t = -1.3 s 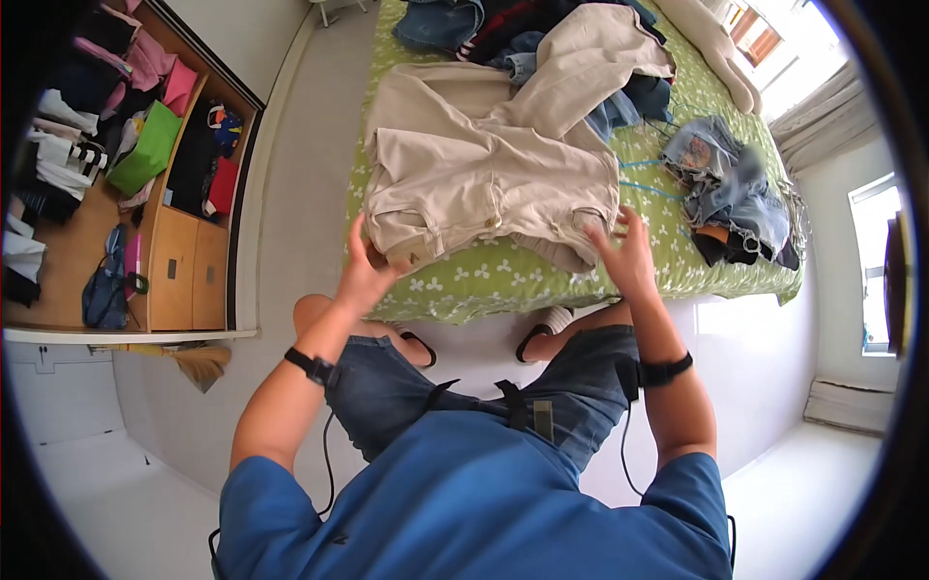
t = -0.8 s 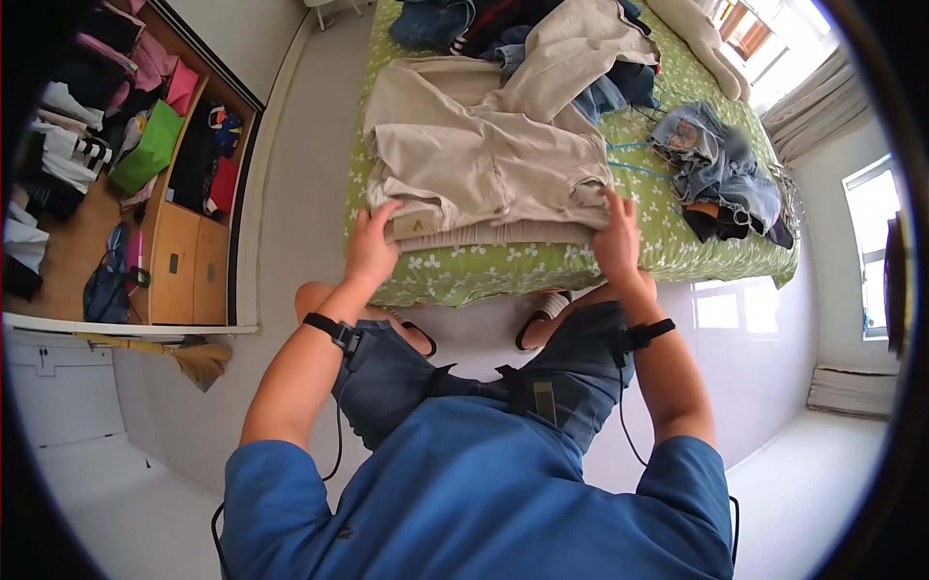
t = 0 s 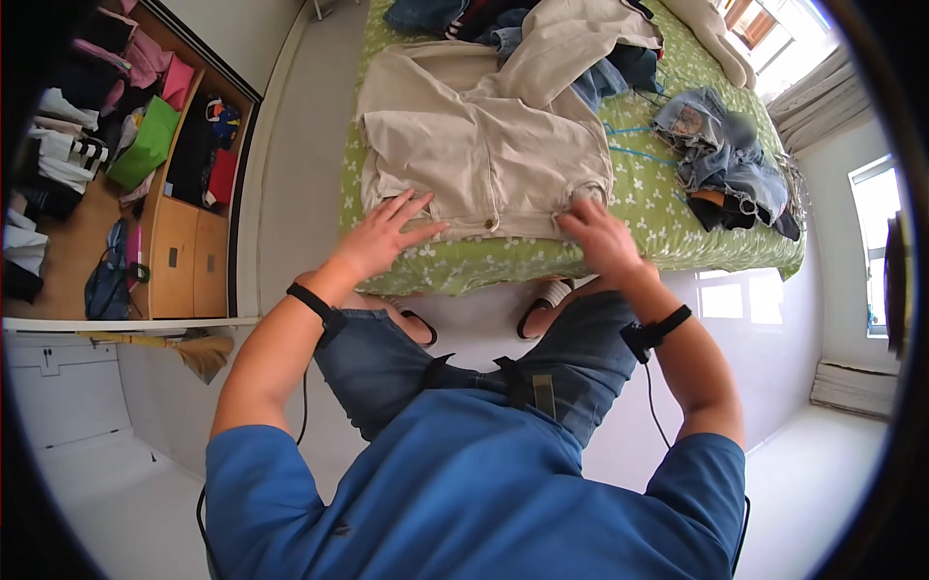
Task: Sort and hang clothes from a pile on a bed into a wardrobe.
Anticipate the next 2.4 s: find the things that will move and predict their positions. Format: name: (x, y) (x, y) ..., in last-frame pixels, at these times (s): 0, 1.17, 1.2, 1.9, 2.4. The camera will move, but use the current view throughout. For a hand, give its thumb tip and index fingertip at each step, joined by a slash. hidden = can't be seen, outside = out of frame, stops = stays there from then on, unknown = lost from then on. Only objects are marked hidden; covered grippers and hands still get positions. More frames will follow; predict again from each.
left hand: (391, 239)/(440, 221) (477, 233)/(506, 211) (477, 232)/(507, 210) (491, 240)/(504, 202) (488, 241)/(502, 214)
right hand: (583, 236)/(567, 224) (598, 237)/(596, 225) (599, 236)/(598, 224) (526, 236)/(518, 209) (511, 237)/(505, 229)

